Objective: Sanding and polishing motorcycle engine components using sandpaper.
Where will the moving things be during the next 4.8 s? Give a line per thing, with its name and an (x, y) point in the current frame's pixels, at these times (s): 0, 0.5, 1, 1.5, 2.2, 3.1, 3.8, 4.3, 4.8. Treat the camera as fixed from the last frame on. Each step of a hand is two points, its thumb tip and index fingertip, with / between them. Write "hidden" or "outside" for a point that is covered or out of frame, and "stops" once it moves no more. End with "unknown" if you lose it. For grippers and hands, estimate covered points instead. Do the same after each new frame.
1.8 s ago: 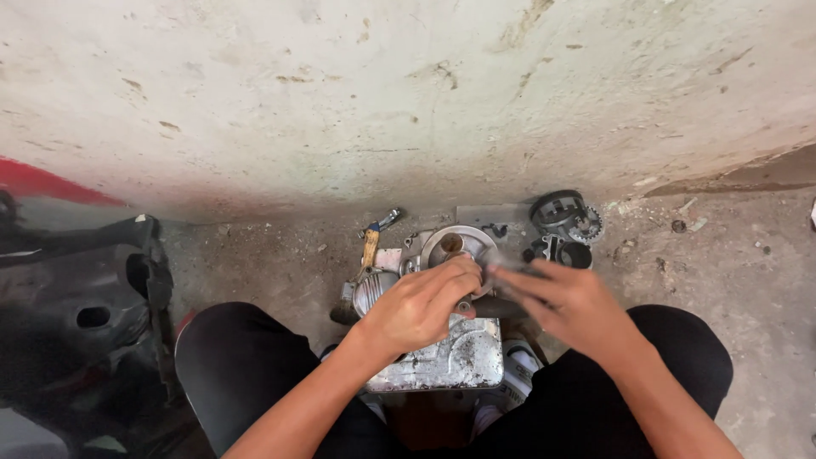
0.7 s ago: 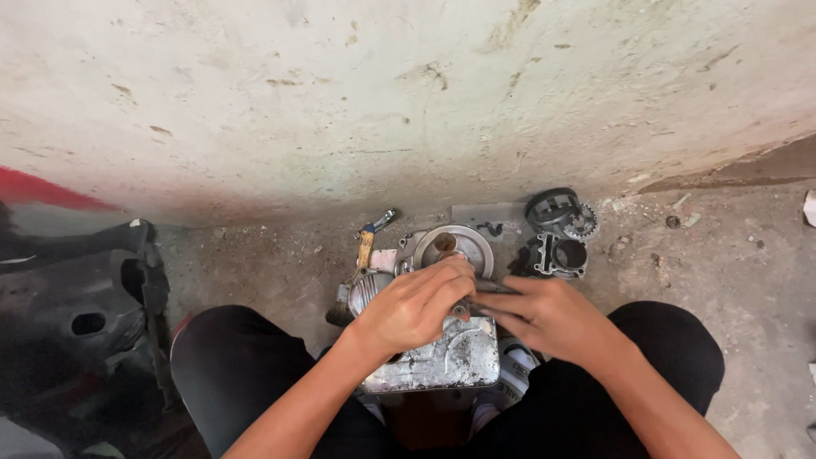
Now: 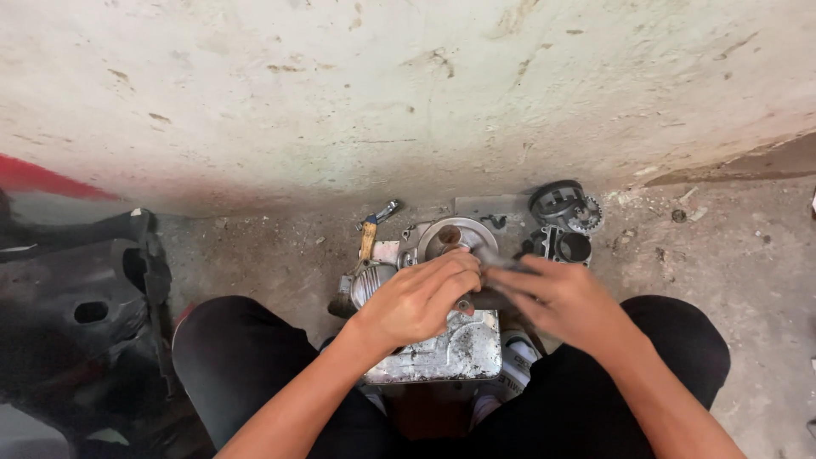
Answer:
silver flywheel disc with shaft: (458, 250) (458, 250) (460, 255) (457, 252) (454, 259) (417, 278) (387, 283) (401, 290) (415, 240)
folded piece of sandpaper: (498, 263) (497, 277) (500, 258) (503, 266) (505, 251) (456, 271) (454, 270) (450, 271) (473, 221)
left hand: (469, 302)/(472, 282) (468, 306)/(470, 284) (467, 308)/(470, 283) (468, 300)/(470, 280) (457, 287)/(465, 269) (432, 308)/(433, 293) (380, 272)/(383, 259) (389, 288)/(382, 264) (352, 244)/(350, 242)
right hand: (507, 292)/(491, 270) (499, 307)/(485, 289) (509, 293)/(490, 265) (505, 292)/(490, 270) (511, 281)/(492, 252) (465, 304)/(450, 279) (436, 299)/(441, 261) (432, 287)/(426, 256) (449, 239)/(441, 214)

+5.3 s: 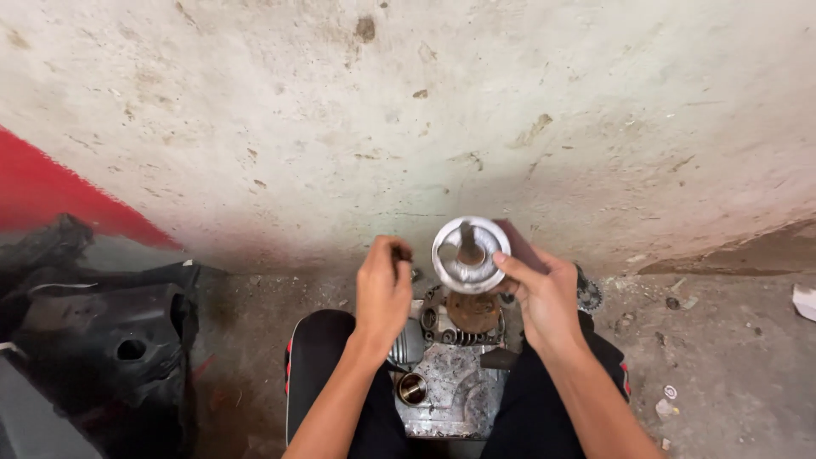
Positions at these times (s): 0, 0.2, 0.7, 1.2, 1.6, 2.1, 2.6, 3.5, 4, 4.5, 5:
silver flywheel disc with shaft: (471, 254) (461, 278) (451, 289) (434, 297) (444, 308) (448, 326) (446, 350) (454, 373) stops
folded piece of sandpaper: (520, 247) (504, 266) (486, 270) (476, 277) (494, 281) (479, 322) (551, 293) (598, 333) (674, 376) (666, 371) (759, 424)
left hand: (400, 258)/(403, 249) (415, 269)/(413, 252) (431, 290)/(420, 274) (431, 292)/(421, 284) (444, 298)/(431, 294) (448, 322)/(442, 311) (449, 364)/(453, 351) (478, 415)/(459, 412) (559, 396)/(559, 382) (571, 403)/(569, 396) (564, 350)/(545, 330)
right hand: (497, 256)/(495, 235) (483, 277)/(484, 250) (463, 286)/(466, 253) (469, 295)/(465, 273) (485, 296)/(482, 276) (493, 357)/(466, 329) (541, 314)/(539, 286) (579, 349)/(587, 320) (646, 404)/(657, 387) (643, 393)/(650, 364) outside

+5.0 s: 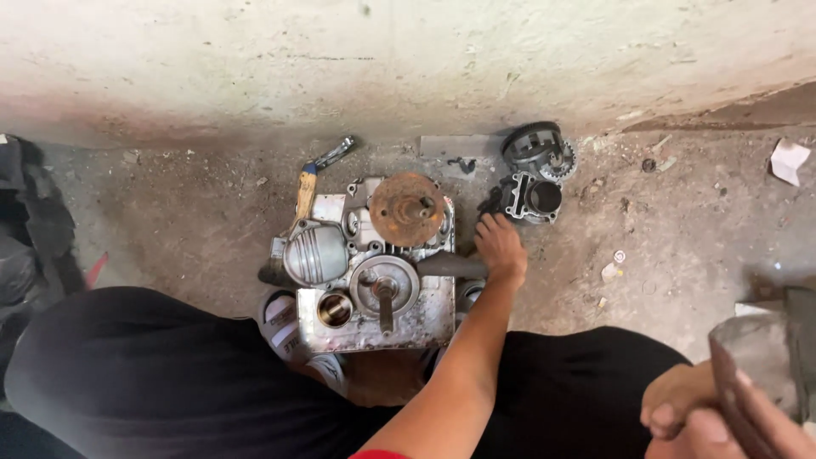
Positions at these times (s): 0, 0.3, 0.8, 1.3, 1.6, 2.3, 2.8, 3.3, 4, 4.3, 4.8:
silver flywheel disc with shaft: (384, 287) (384, 287) (384, 287) (384, 287) (384, 287) (384, 287) (378, 288) (398, 278) (420, 215) (426, 210) (428, 211)
folded piece of sandpaper: (755, 370) (730, 377) (678, 321) (704, 306) (719, 337) (677, 280) (643, 254) (610, 229) (467, 233) (471, 228) (478, 239)
left hand: (515, 242)/(498, 221) (498, 230)/(490, 216) (563, 313)/(545, 308) (523, 347)/(507, 331) (532, 285)/(510, 264) (470, 403)/(461, 393) (385, 345)/(383, 315) (388, 269)/(399, 247) (428, 195)/(420, 165) (421, 210)/(422, 174) (434, 234)/(429, 196)
right hand: (712, 413)/(681, 407) (678, 419)/(653, 424) (653, 365)/(651, 315) (663, 345)/(676, 304) (675, 370)/(694, 330) (651, 327)/(659, 296) (614, 277)/(631, 247) (582, 255)/(597, 215) (462, 274)/(441, 233) (459, 273)/(444, 232) (475, 279)/(454, 241)

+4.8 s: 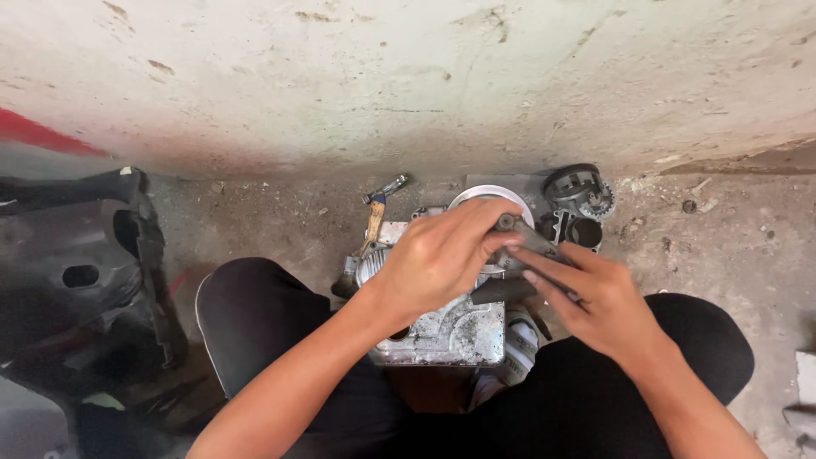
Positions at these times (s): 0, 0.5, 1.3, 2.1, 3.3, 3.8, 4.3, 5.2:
silver flywheel disc with shaft: (492, 227) (489, 225) (490, 227) (490, 230) (501, 233) (511, 228) stops
folded piece of sandpaper: (538, 249) (521, 269) (502, 287) (569, 225) (562, 223) (571, 235) (576, 211) (572, 210)
left hand: (511, 238)/(510, 208) (507, 240)/(509, 212) (507, 244)/(509, 216) (505, 248)/(507, 218) (496, 238)/(538, 224) (526, 243)/(549, 190) (522, 252)/(549, 221) (537, 260)/(527, 229)
right hand: (534, 282)/(518, 250) (517, 289)/(504, 259) (513, 322)/(493, 297) (560, 256)/(559, 220) (535, 243)/(533, 218) (544, 248)/(542, 225) (552, 241)/(558, 218) (553, 237)/(551, 217)

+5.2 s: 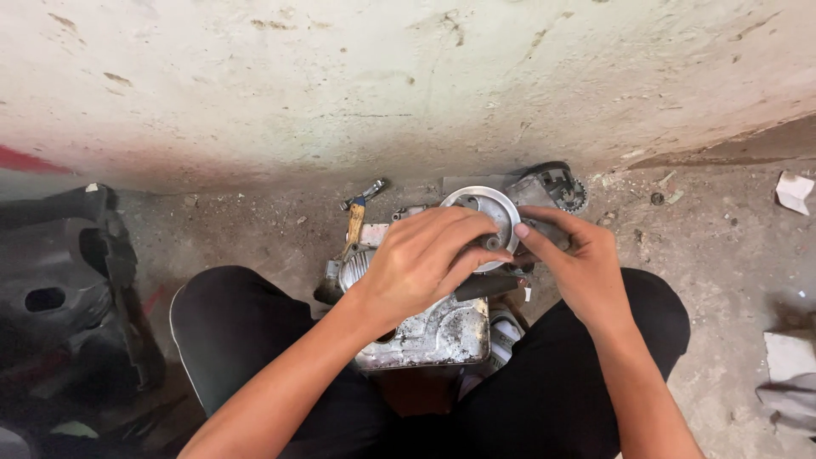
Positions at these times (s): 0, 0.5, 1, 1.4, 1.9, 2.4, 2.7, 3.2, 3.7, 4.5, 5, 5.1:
silver flywheel disc with shaft: (481, 228) (476, 224) (470, 220) (470, 211) (484, 223) (491, 210) (489, 212) (487, 195) (489, 200) (487, 207) (483, 210) (480, 209)
folded piece of sandpaper: (537, 207) (528, 204) (524, 192) (519, 229) (519, 250) (507, 250) (512, 239) (494, 260) (485, 265) (516, 258) (534, 231) (528, 240)
left hand: (501, 256)/(488, 226) (487, 218)/(472, 178) (478, 206)/(485, 172) (475, 205)/(485, 172) (479, 204)/(507, 184) (479, 197)/(500, 178) (484, 210)/(514, 179) (480, 210)/(522, 186) (494, 229)/(525, 204) (506, 241)/(519, 207) stops
right hand: (520, 233)/(518, 214) (509, 252)/(525, 186) (532, 233)/(507, 198) (532, 274)/(494, 229) (540, 267)/(507, 243) (536, 274)/(499, 243) (521, 261)/(502, 227) (526, 279)/(505, 250) (513, 276)/(502, 255) (516, 275)/(505, 242) (529, 258)/(514, 236) (514, 265)/(504, 250)

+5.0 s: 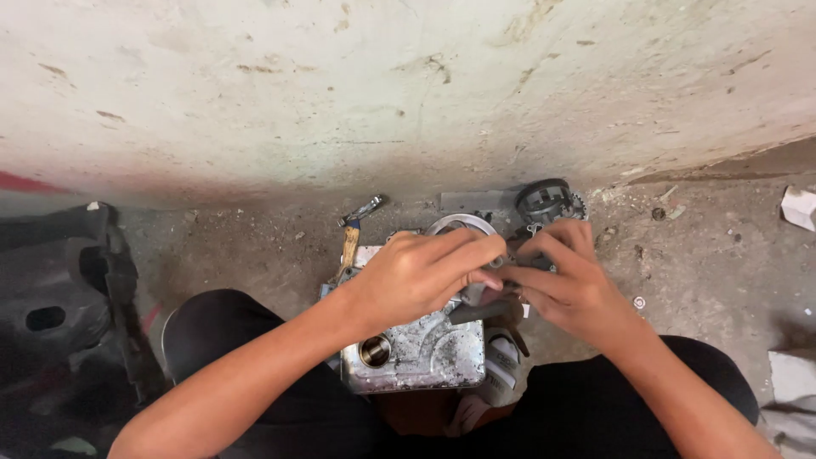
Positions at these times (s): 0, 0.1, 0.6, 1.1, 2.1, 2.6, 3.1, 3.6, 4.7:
folded piece of sandpaper: (520, 265) (514, 274) (535, 247) (514, 260) (510, 262) (505, 273) (466, 303) (507, 248) (507, 237)
left hand: (484, 277)/(499, 248) (483, 276)/(494, 245) (483, 269)/(492, 241) (481, 277)/(495, 245) (459, 265)/(494, 240) (457, 270)/(497, 242) (465, 282)/(501, 252) (467, 274)/(493, 246) (477, 274)/(492, 242)
right hand: (516, 291)/(500, 270) (500, 299)/(489, 284) (525, 277)/(508, 258) (506, 289)/(489, 276) (514, 273)/(500, 256) (512, 303)/(489, 284) (482, 319)/(462, 303) (520, 298)/(489, 273) (501, 290)/(492, 269)

